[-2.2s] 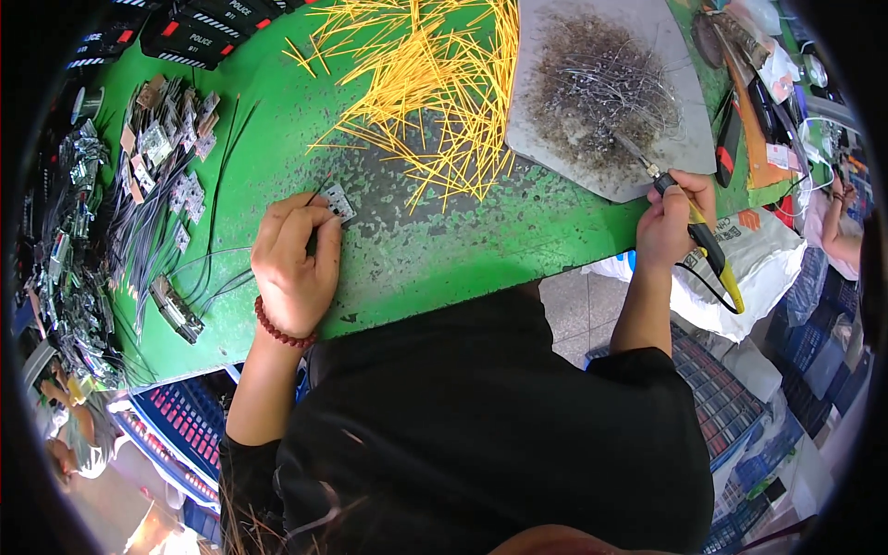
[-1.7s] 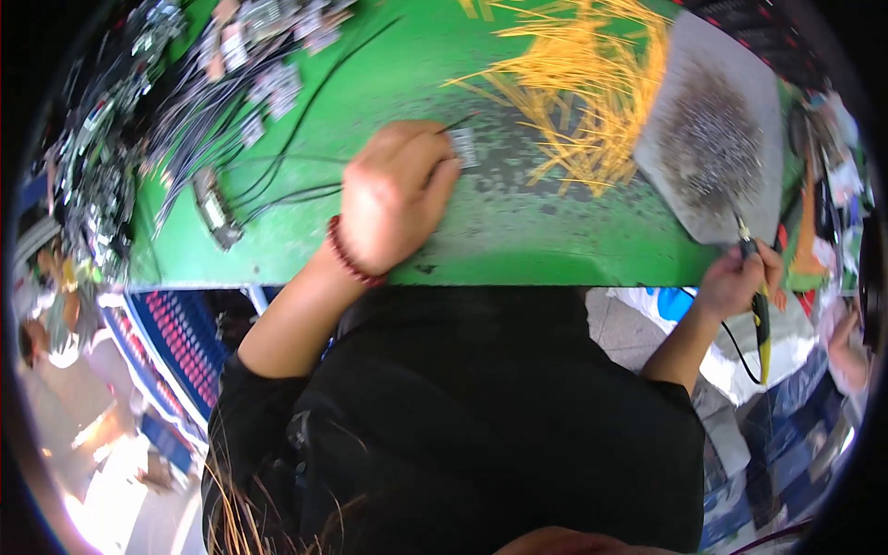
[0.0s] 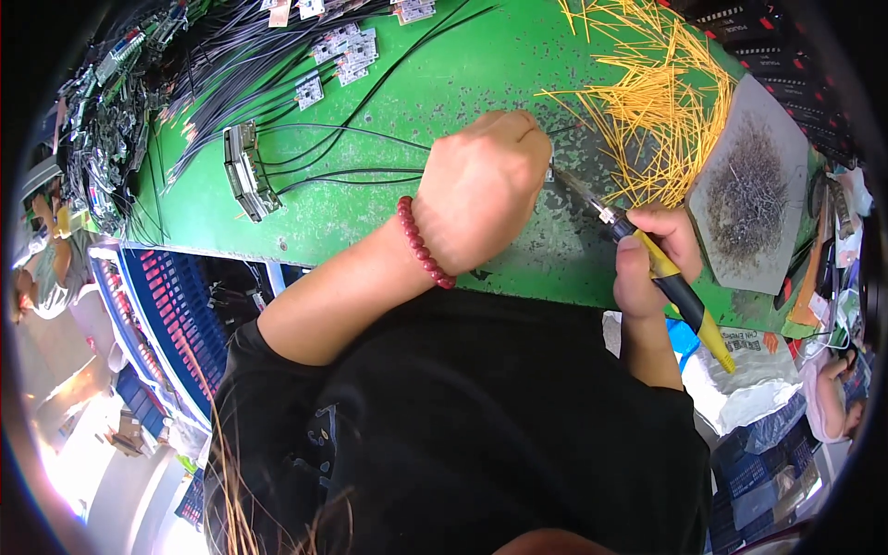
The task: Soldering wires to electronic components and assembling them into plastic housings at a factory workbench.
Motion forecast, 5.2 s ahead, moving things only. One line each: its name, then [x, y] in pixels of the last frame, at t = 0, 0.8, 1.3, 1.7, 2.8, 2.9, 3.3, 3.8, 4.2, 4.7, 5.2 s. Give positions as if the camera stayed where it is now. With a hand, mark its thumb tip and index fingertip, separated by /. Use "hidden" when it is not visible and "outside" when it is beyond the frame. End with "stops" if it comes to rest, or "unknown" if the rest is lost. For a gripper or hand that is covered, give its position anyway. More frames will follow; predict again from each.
yellow and black soldering iron: [658, 269] [659, 240] [642, 203] [650, 224] [640, 236] [631, 232] [675, 263] [661, 290] [652, 286] [654, 291] [657, 294]
small white circuit board: [547, 168] [537, 195] stops
left hand: [532, 161]/[530, 157] [530, 169]/[530, 155] [541, 147]/[542, 117] [549, 166]/[548, 152] [541, 203]/[541, 200] [543, 205]/[541, 199] [528, 199]/[527, 194] [526, 196]/[527, 193] [527, 197]/[529, 193] [533, 192]/[532, 189] [537, 191]/[534, 189]
right hand: [620, 240]/[634, 218] [612, 189]/[631, 159] [580, 145]/[618, 104] [579, 159]/[622, 127] [571, 193]/[608, 151] [565, 191]/[594, 153] [662, 247]/[649, 170] [627, 269]/[640, 249] [613, 265]/[628, 249] [618, 266]/[634, 250] [624, 274]/[641, 257]

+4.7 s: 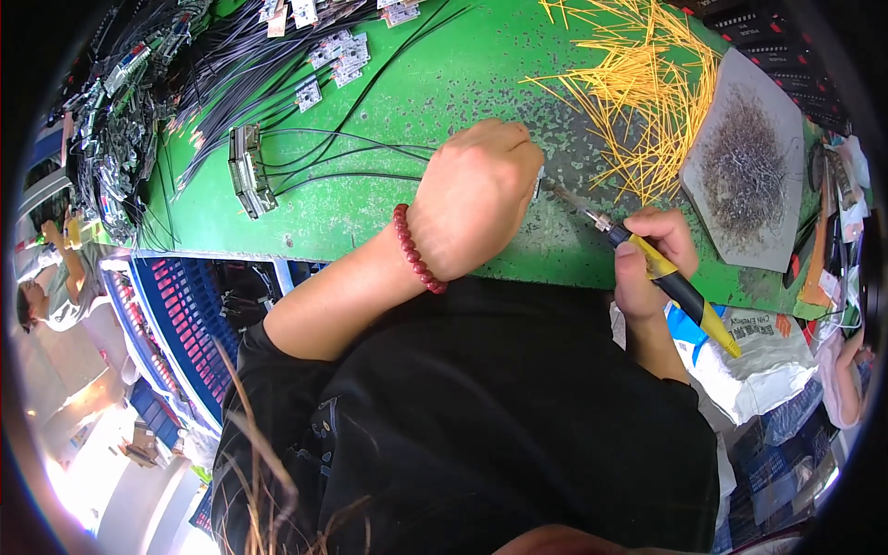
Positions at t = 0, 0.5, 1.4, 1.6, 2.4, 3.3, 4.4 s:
yellow and black soldering iron: [655, 266] [658, 270] [653, 258] [646, 252] [599, 114] [627, 177] [622, 180]
left hand: [526, 176]/[524, 172] [530, 175]/[526, 172] [439, 58]/[406, 47] [423, 42]/[400, 38] [460, 134]/[447, 99] [487, 117]/[475, 125] [511, 172]/[502, 168]
right hand: [616, 244]/[631, 227] [623, 251]/[639, 234] [626, 225]/[633, 182] [621, 222]/[623, 181] [500, 80]/[535, 14] [550, 127]/[579, 78] [537, 160]/[553, 93]

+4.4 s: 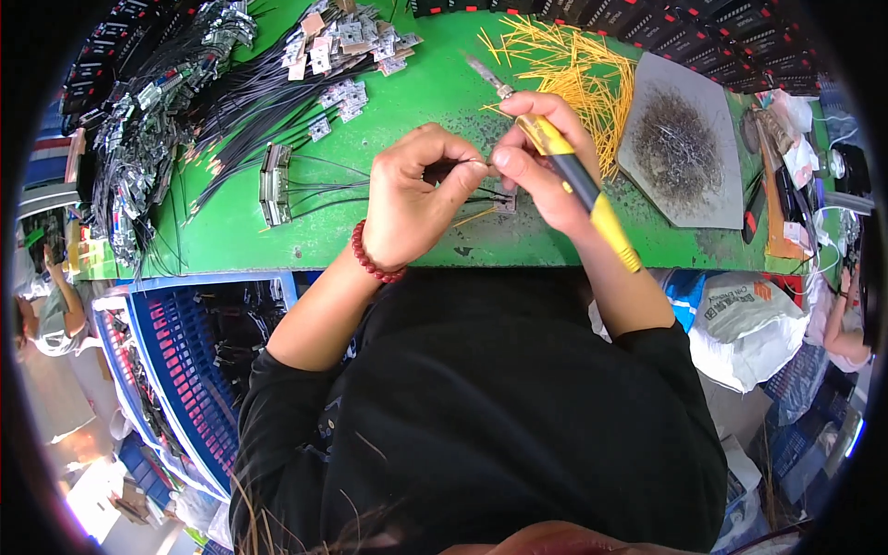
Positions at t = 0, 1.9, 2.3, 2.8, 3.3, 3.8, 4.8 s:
yellow and black soldering iron: [558, 155] [731, 258] [726, 257] [638, 241] [609, 242] stops
left hand: [479, 167]/[472, 164] [477, 193]/[481, 187] [474, 196]/[478, 189] [491, 191]/[491, 185] [490, 192]/[491, 186] [492, 191]/[493, 184] [489, 186]/[488, 179]
right hand: [495, 152]/[501, 106] [716, 221]/[719, 216] [712, 222]/[715, 214] [619, 231]/[622, 216] [575, 232]/[582, 215] [577, 237]/[585, 216] [575, 231]/[591, 210]

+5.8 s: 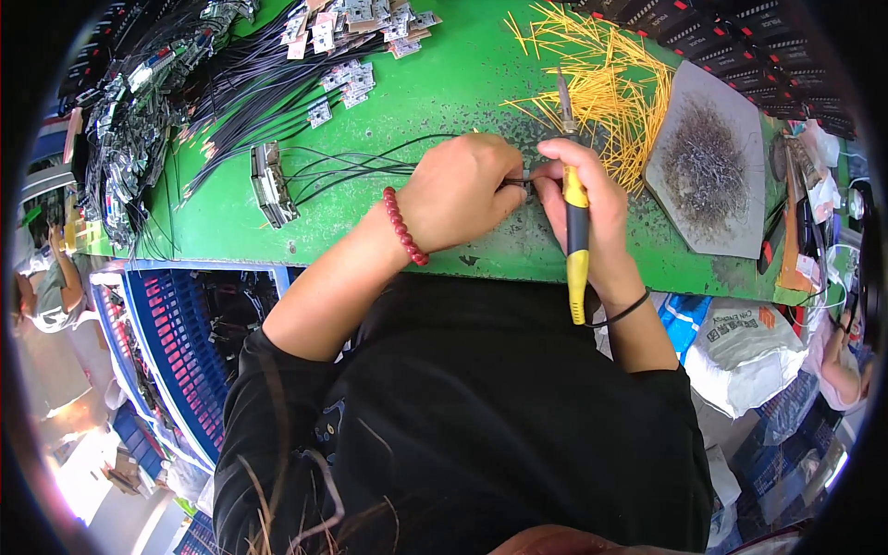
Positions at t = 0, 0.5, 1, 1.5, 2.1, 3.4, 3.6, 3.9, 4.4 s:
yellow and black soldering iron: [574, 198] [585, 212] [571, 200] [633, 233] [629, 255] [628, 251] [626, 251] [634, 256] [632, 246]
right hand: [541, 183]/[541, 147] [543, 185]/[552, 153] [535, 184]/[541, 147] [627, 226]/[604, 172] [592, 237]/[601, 224] [595, 233]/[604, 221] [592, 234]/[601, 221] [604, 240]/[613, 223] [606, 218]/[613, 181]

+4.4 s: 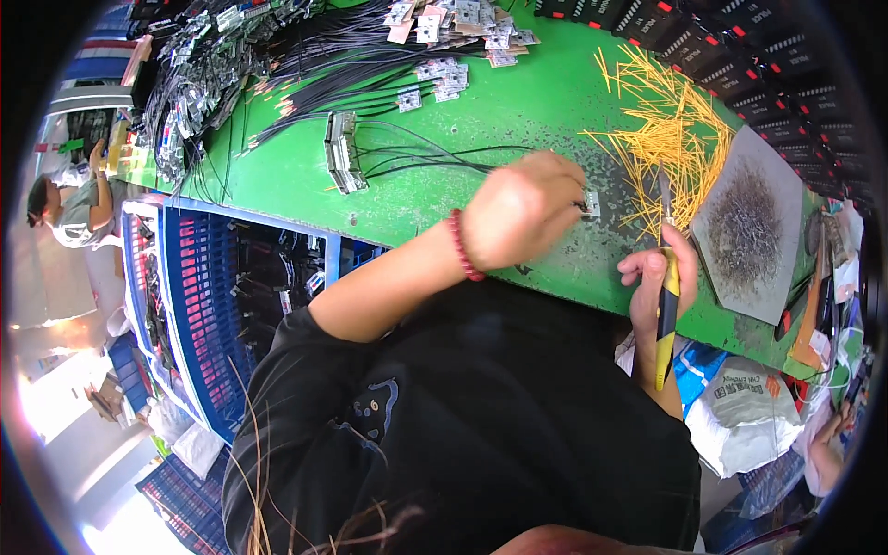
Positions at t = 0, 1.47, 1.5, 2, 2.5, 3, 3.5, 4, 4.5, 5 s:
yellow and black soldering iron: [669, 284] [607, 236] [608, 238] [630, 253] [582, 234] [635, 242] [624, 252] [629, 237] [824, 315] [641, 192]
small white circuit board: [590, 204] [577, 195] [578, 197] [559, 204] [544, 209] stops
silver light bar with black wires: [344, 153] [338, 155] [340, 156] [318, 161] [310, 145] stops
black plastic toy car body: hidden hidden hidden hidden hidden hidden hidden hidden [444, 14] [508, 179]
left hand: [564, 200]/[566, 192] [363, 156]/[364, 150] [364, 157]/[364, 152] [340, 163]/[342, 158] [336, 150]/[341, 143] [399, 127]/[396, 113] unknown
right hand: [650, 253]/[662, 222] [593, 206]/[587, 187] [593, 206]/[588, 187] [602, 211]/[608, 189] [563, 219]/[556, 187] [605, 210]/[608, 188] [590, 216]/[596, 199] [600, 204]/[606, 186] [796, 258]/[826, 252] [627, 161]/[625, 152]

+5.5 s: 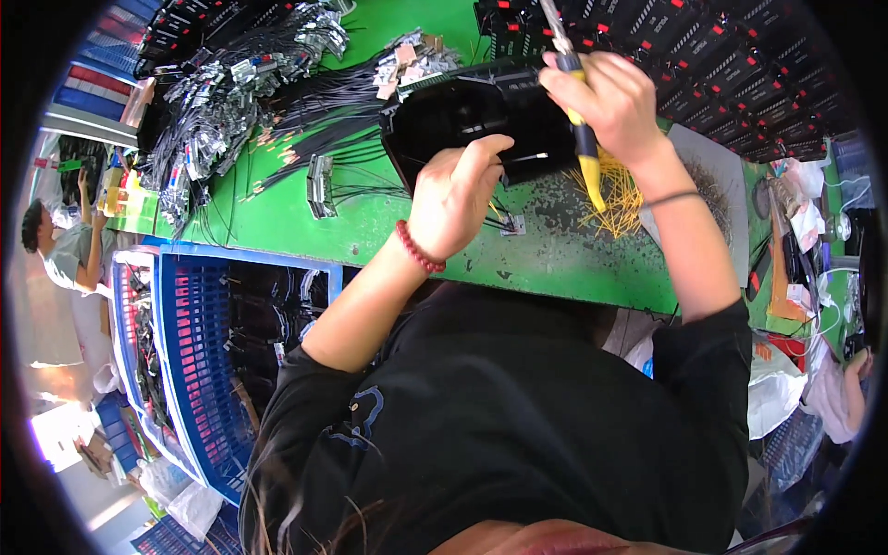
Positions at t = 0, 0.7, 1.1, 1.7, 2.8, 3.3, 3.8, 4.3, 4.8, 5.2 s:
yellow and black soldering iron: [576, 105] [584, 217] [590, 223] [585, 219] [592, 225] [572, 216] [564, 232] [561, 236] [562, 233] [672, 262]
small white circuit board: [513, 223] [513, 223] [513, 223] [513, 223] [513, 223] [513, 223] [513, 223] [533, 217] stops
left hand: [496, 169]/[502, 150] [523, 205]/[519, 201] [520, 207]/[517, 202] [521, 211]/[519, 205] [517, 200]/[514, 196] [518, 207]/[516, 203] [513, 213]/[509, 209] [519, 217]/[517, 213] stops
right hand: [557, 90]/[541, 78] [539, 206]/[554, 175] [551, 209]/[562, 186] [547, 206]/[556, 185] [553, 206]/[562, 189] [533, 206]/[542, 179] [536, 226]/[537, 198] [540, 234]/[543, 202] [541, 230]/[544, 197] [666, 259]/[659, 220]

